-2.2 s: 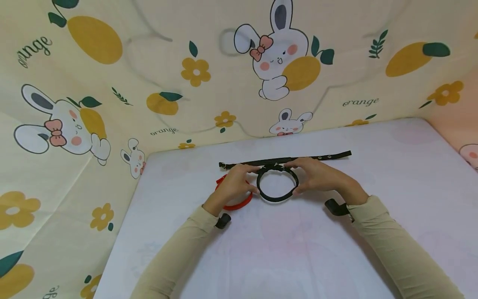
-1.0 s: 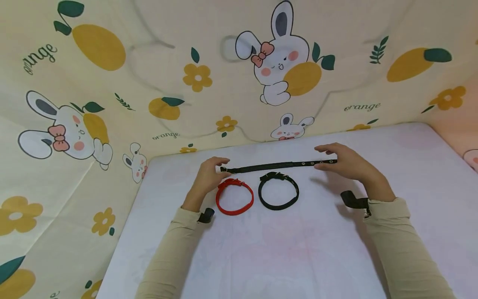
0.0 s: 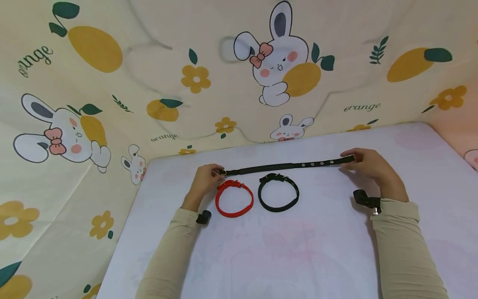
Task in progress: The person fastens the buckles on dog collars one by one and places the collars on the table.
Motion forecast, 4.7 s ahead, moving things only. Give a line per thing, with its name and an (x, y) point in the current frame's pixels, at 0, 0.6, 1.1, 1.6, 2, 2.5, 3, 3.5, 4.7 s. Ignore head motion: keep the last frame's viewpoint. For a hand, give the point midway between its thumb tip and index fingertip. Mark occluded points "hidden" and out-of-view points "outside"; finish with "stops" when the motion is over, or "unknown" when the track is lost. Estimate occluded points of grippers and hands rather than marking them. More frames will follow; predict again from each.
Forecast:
black dog collar with metal eyelets: (288, 165) (288, 165) (286, 164) (280, 170) (280, 178) (282, 181) (285, 181) (284, 183) (284, 186)
left hand: (229, 173) (228, 172) (224, 165) (223, 162) (231, 160) (248, 163) (257, 167) (263, 169) (268, 170)
right hand: (345, 161) (343, 160) (343, 148) (333, 144) (326, 147) (311, 150) (298, 159) (288, 167) (279, 172)

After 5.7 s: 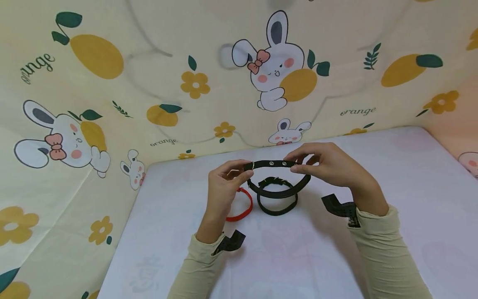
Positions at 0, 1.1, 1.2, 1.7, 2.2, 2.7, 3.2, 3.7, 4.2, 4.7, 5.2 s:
black dog collar with metal eyelets: (278, 179) (273, 183) (273, 183) (272, 186) (271, 179) stops
left hand: (256, 167) (267, 174) (268, 174) (269, 175) (263, 172) (259, 167) (263, 168) (262, 167) (260, 166) stops
right hand: (293, 166) (281, 174) (280, 175) (275, 176) (283, 169) (278, 165) (269, 164) stops

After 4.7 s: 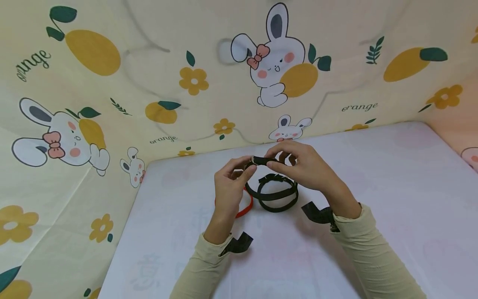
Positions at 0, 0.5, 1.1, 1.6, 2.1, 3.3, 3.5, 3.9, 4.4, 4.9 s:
black dog collar with metal eyelets: (270, 178) (269, 178) (270, 176) (273, 176) (277, 174) (280, 171) (279, 175) (277, 177) (278, 176) (274, 173)
left hand: (259, 161) (258, 160) (262, 162) (262, 163) (259, 162) (254, 160) (264, 165) (267, 169) (263, 167) (255, 158)

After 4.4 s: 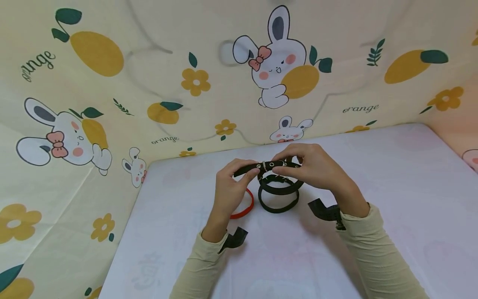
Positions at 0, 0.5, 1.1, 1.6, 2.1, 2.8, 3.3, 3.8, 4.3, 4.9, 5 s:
black dog collar with metal eyelets: (279, 176) (275, 173) (272, 173) (272, 172) (272, 172) (270, 169) (268, 167) (264, 167) (264, 172) stops
left hand: (264, 167) (256, 158) (263, 164) (263, 163) (264, 163) (259, 160) (255, 159) (252, 158) (263, 164) stops
right hand: (277, 167) (277, 158) (278, 155) (277, 157) (278, 157) (280, 154) (283, 150) (278, 156) (269, 158) (271, 162) (271, 163)

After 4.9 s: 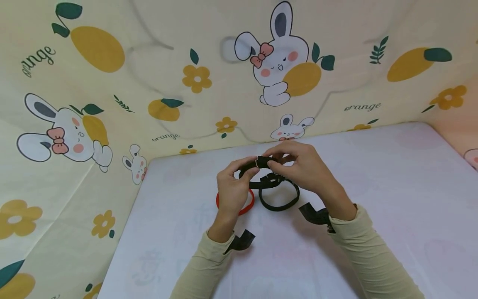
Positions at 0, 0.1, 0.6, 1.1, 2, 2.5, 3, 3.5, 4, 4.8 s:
black dog collar with metal eyelets: (264, 172) (263, 172) (264, 172) (264, 170) (273, 169) (270, 167) (266, 167) (267, 165) (266, 165) (298, 171)
left hand: (263, 163) (263, 163) (263, 161) (254, 157) (257, 159) (249, 155) (246, 154) (252, 159) (249, 165) (284, 169)
right hand: (272, 160) (272, 161) (269, 162) (271, 166) (282, 156) (283, 151) (285, 164) (286, 161) (284, 162) (315, 168)

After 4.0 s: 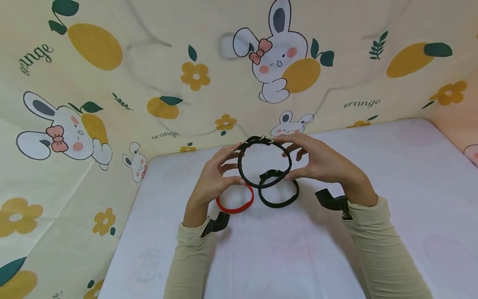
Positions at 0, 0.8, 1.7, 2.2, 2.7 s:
black dog collar with metal eyelets: (265, 162) (298, 168) (325, 179) stops
left hand: (248, 163) (283, 166) (311, 176) (312, 178) (307, 175)
right hand: (283, 159) (314, 165) (341, 179) stops

